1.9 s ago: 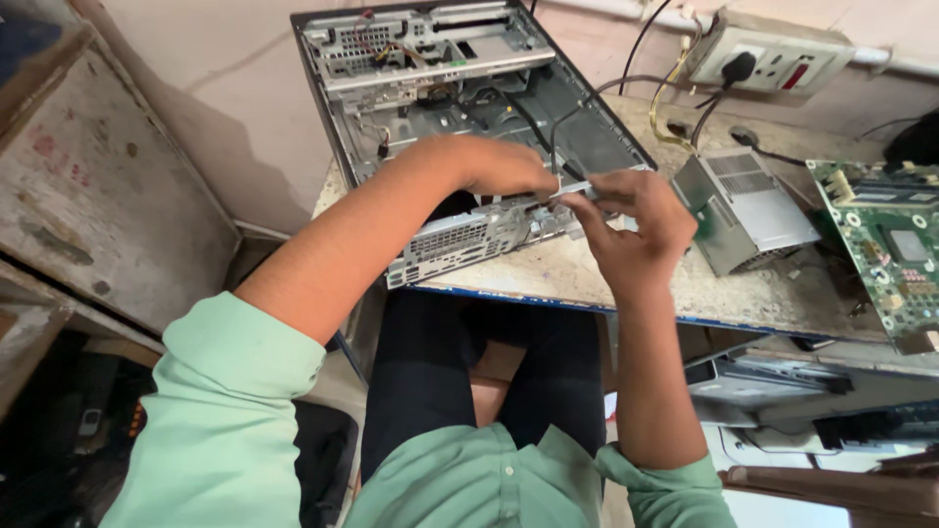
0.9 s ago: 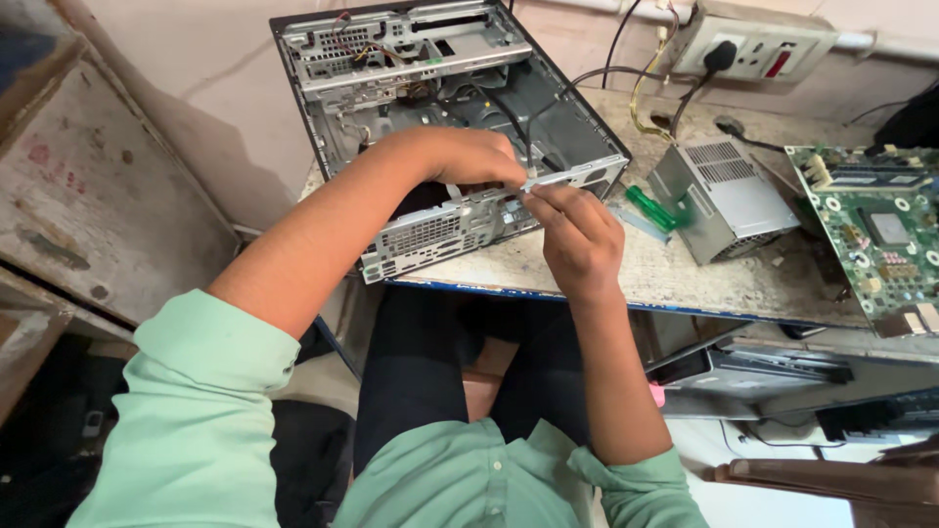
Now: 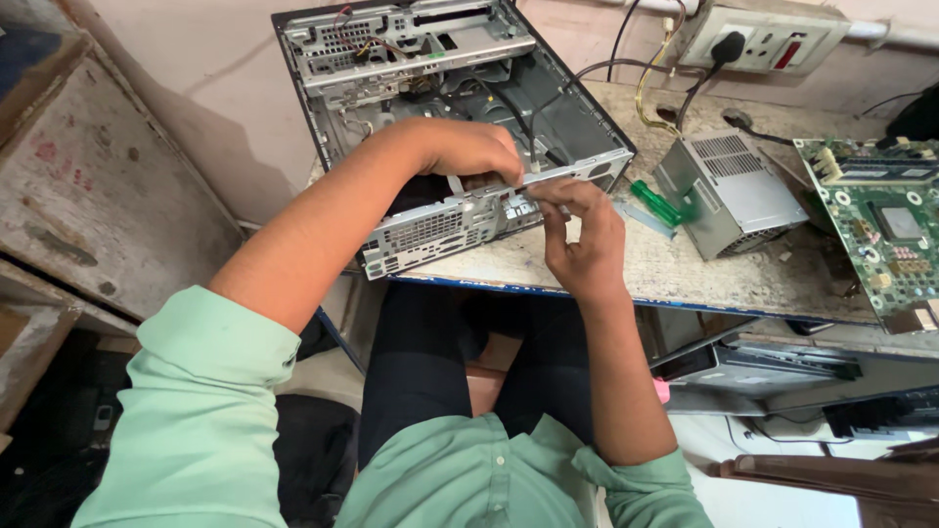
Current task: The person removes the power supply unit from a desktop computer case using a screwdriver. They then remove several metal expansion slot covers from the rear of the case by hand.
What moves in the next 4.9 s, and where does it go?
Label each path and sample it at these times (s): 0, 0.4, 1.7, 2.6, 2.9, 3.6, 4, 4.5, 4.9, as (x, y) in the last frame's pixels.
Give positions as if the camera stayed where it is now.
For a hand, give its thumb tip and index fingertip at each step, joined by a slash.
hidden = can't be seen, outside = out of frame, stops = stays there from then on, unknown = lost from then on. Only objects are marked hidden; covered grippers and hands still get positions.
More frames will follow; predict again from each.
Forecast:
left hand: (514, 183)/(496, 195) (514, 184)/(495, 192) (515, 179)/(538, 181) (491, 191)/(529, 194) (495, 191)/(527, 197) (519, 180)/(527, 192) (541, 160)/(510, 184) (531, 182)/(523, 186) (531, 183)/(514, 192)
right hand: (544, 201)/(560, 191) (539, 204)/(554, 204) (535, 202)/(546, 221) (543, 201)/(543, 200) (544, 202)/(543, 193) (542, 206)/(538, 196) (544, 203)/(554, 217) (542, 204)/(554, 208) (543, 213)/(542, 202)

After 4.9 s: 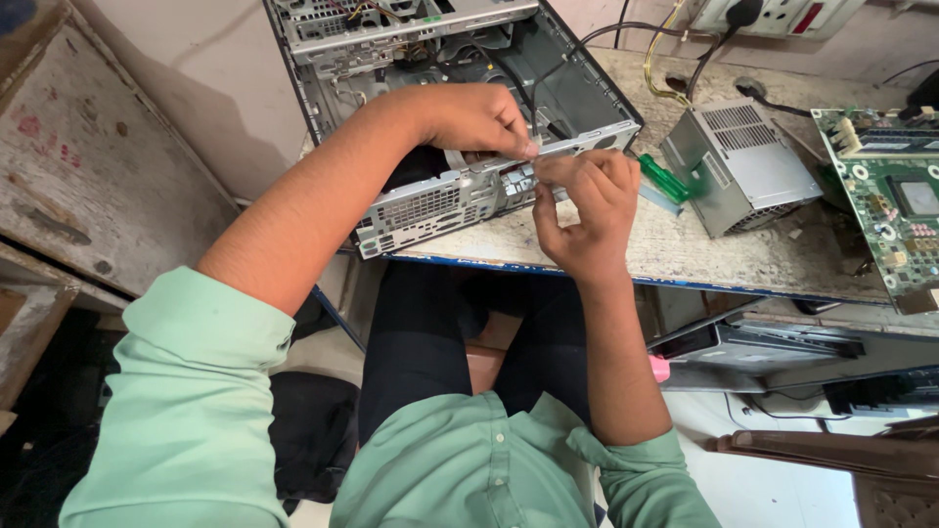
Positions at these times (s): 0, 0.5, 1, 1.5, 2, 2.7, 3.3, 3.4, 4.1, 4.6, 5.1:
metal expansion slot cover: (656, 198) (656, 198) (656, 198) (656, 198) hidden hidden (606, 127) (596, 134) (567, 138) (545, 153) (548, 154)
right hand: (545, 187)/(544, 176) (541, 187)/(534, 171) (539, 194)/(530, 175) (530, 187)/(542, 169) (615, 184)/(624, 182) (637, 196)/(625, 178) (608, 124)/(608, 133) (607, 127)/(610, 135) (584, 146)/(574, 143) (559, 167)/(551, 157) (579, 171)/(566, 155)

